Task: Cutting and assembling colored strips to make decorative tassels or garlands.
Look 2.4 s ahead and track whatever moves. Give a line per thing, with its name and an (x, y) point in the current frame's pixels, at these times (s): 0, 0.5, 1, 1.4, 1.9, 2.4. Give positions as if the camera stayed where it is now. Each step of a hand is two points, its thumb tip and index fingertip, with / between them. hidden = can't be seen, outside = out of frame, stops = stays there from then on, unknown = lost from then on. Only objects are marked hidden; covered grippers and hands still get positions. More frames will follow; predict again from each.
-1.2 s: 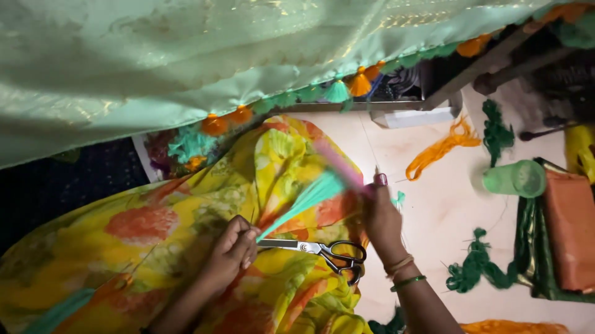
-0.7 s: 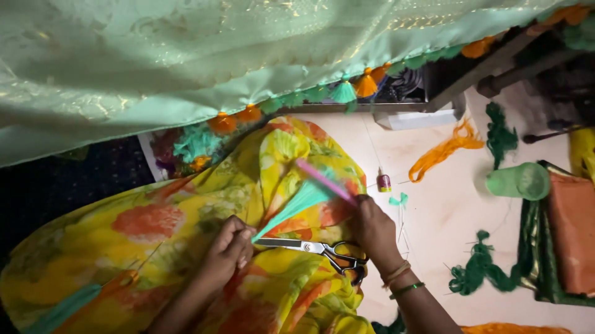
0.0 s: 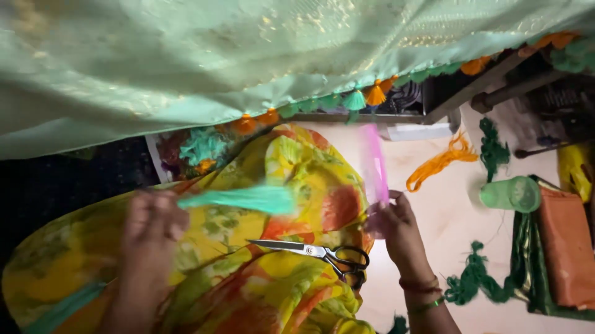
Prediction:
pink comb: (375, 169) (253, 258) stops
mint green thread bundle: (240, 199) (262, 186) (293, 168) (324, 152) (354, 149) (293, 167)
left hand: (167, 201)/(171, 204) (238, 215)/(241, 207) (253, 194)/(259, 176) (272, 206)/(263, 156) (267, 201)/(261, 202) (231, 148)/(238, 143)
right hand: (384, 203)/(381, 198) (290, 208)/(275, 193) (380, 121)/(364, 114) (349, 134)/(336, 121) (514, 62)/(505, 72) (300, 152)/(292, 150)

